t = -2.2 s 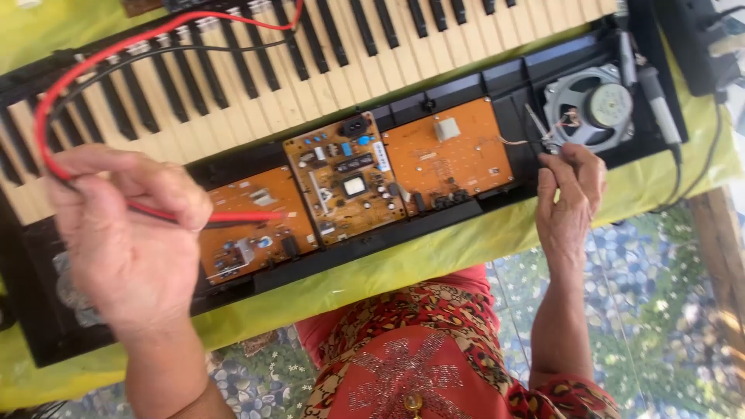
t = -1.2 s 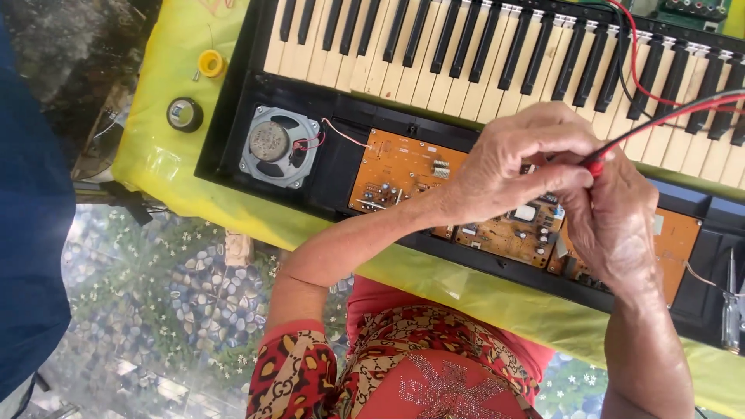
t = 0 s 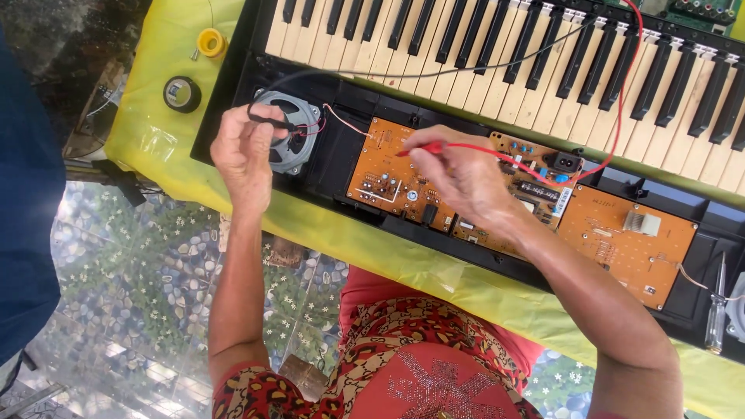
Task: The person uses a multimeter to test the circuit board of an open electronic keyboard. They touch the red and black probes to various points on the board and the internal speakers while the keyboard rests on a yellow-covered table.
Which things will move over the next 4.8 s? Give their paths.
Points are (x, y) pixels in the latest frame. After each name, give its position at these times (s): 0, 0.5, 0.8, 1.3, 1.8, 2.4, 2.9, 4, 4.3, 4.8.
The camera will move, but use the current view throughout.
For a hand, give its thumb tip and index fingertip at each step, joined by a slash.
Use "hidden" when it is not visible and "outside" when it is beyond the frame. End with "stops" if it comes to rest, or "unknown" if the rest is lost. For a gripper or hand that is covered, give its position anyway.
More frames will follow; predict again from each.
red multimeter probe: (424, 149) (397, 143) (397, 145) (397, 151) (394, 152) (395, 145) (396, 148) stops
left hand: (265, 119)/(271, 110) (269, 121)/(266, 112) (268, 126)/(263, 117) (269, 124)/(272, 117) (278, 124)/(281, 119) (278, 123)/(279, 117) (279, 122)/(281, 116) (282, 119)/(283, 115) (283, 119)/(285, 114) (276, 120)/(277, 116)
right hand: (416, 155)/(404, 153) (385, 145)/(380, 135) (387, 148)/(382, 137) (383, 152)/(380, 141) (381, 157)/(376, 141) (385, 153)/(380, 137) (385, 154)/(380, 138) (382, 156)/(380, 143) stops

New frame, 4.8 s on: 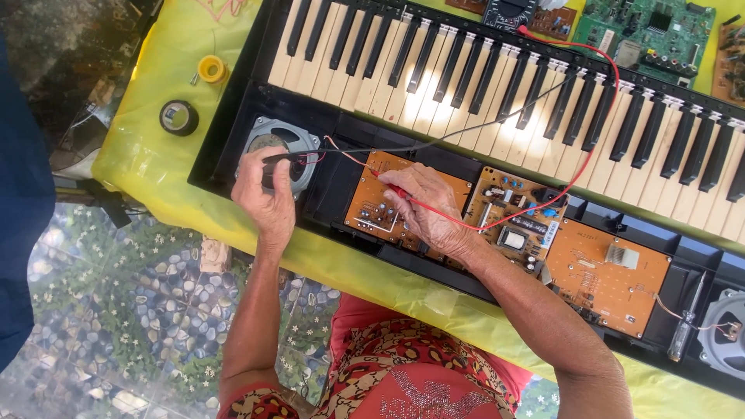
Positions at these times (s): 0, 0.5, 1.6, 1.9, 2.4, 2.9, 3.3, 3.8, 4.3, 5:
left hand: (281, 154)/(281, 150) (278, 157)/(280, 152) (279, 154)/(282, 153) (276, 156)/(279, 152) (277, 160)/(278, 151) (279, 158)/(281, 149) (279, 158)/(281, 151) (285, 156)/(285, 157) (294, 157)/(289, 155) (296, 159)/(289, 156)

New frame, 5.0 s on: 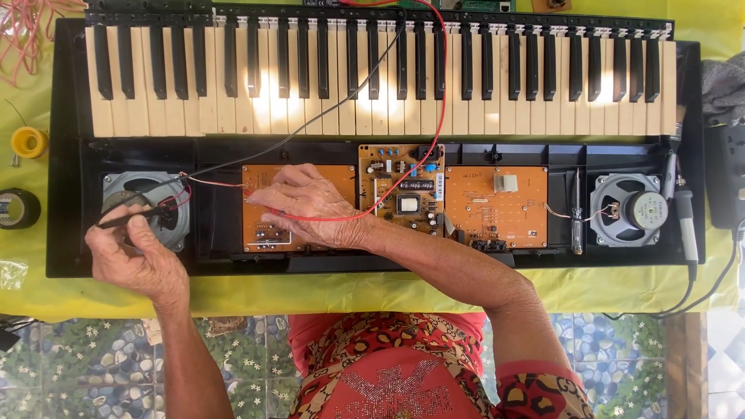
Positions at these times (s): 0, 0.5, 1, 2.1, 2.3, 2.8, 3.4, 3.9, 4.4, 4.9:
red multimeter probe: (268, 207) (263, 209) (264, 208) (336, 148) (446, 92) (464, 127) (479, 145) (485, 124) (471, 135) (467, 130)
black multimeter probe: (132, 218) (122, 219) (128, 219) (173, 194) (242, 155) (370, 117) (318, 185) (327, 73) (386, 140) (385, 144)
left hand: (130, 216)/(127, 214) (118, 221)/(127, 216) (119, 220)/(124, 213) (172, 194)/(167, 187) (240, 152)/(238, 145) (372, 113)/(373, 109) (328, 154)/(339, 175) (350, 74)/(355, 87) (394, 140)/(393, 135) (393, 148)/(392, 146)
right hand: (262, 217)/(253, 198) (258, 222)/(245, 202) (258, 216)/(248, 201) (331, 146)/(317, 148) (447, 83)/(456, 83) (453, 113)/(457, 117) (479, 117)/(474, 131) (484, 110)/(485, 129) (464, 129)/(467, 137) (459, 120)/(464, 123)

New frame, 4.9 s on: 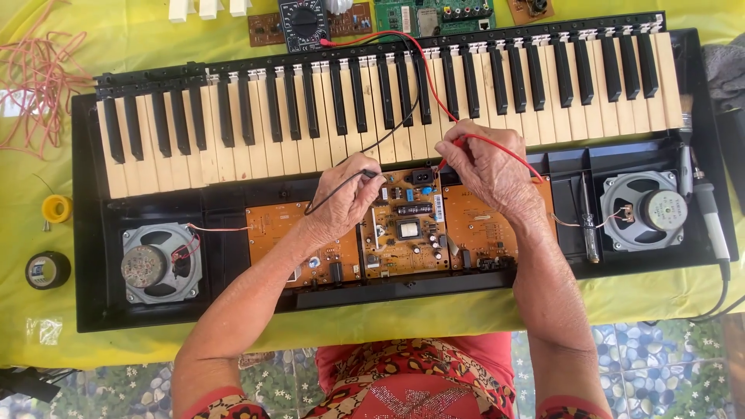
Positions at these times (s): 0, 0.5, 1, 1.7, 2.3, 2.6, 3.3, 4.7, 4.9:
left hand: (381, 177)/(379, 175) (370, 171)/(369, 174) (369, 170)/(369, 175) (375, 177)/(369, 178) (369, 170)/(366, 175) (369, 171)/(363, 175) (371, 174)/(366, 179) stops
right hand: (440, 144)/(447, 146) (437, 142)/(445, 147) (431, 148)/(438, 154) (428, 151)/(433, 159) (433, 144)/(435, 155) (440, 140)/(445, 148) stops

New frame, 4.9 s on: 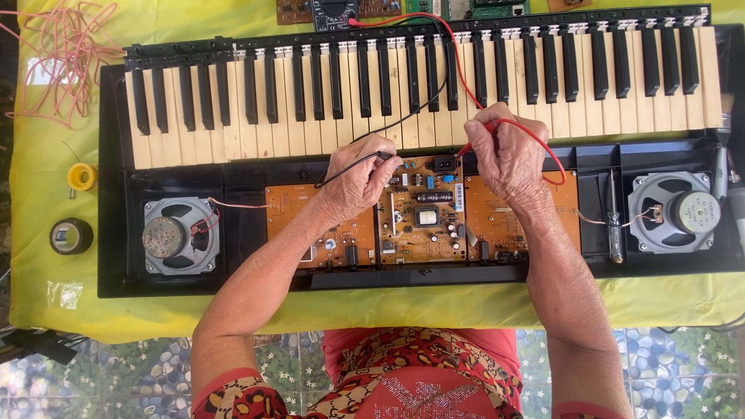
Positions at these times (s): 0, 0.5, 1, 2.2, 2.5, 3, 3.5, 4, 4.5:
red multimeter probe: (476, 139) (473, 142) (470, 142) (469, 142) (472, 145) (472, 148) (466, 147) stops
right hand: (470, 121)/(473, 129) (463, 124)/(470, 134) (463, 123)/(469, 131) (457, 128)/(464, 136) (462, 126)/(466, 136) (461, 126)/(467, 140) (453, 128)/(457, 137) stops

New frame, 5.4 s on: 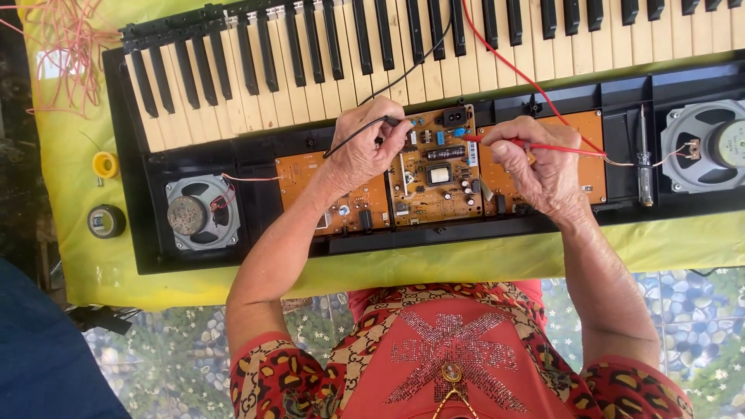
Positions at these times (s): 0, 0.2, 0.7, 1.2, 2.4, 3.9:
red multimeter probe: (498, 141) (484, 145) (496, 118) (475, 120) (494, 111) (489, 122)
black multimeter probe: (396, 122) (390, 118) (392, 117) (392, 113) (388, 106) (397, 114)
left hand: (408, 122)/(402, 123) (404, 116)/(398, 120) (405, 117)/(401, 116) (401, 112)/(398, 110) (399, 110)/(396, 103) (407, 119)/(404, 114)
right hand: (492, 141)/(484, 139) (470, 139)/(468, 135) (482, 119)/(482, 112) (464, 118)/(468, 118) (487, 116)/(486, 112) (475, 120)/(476, 121)

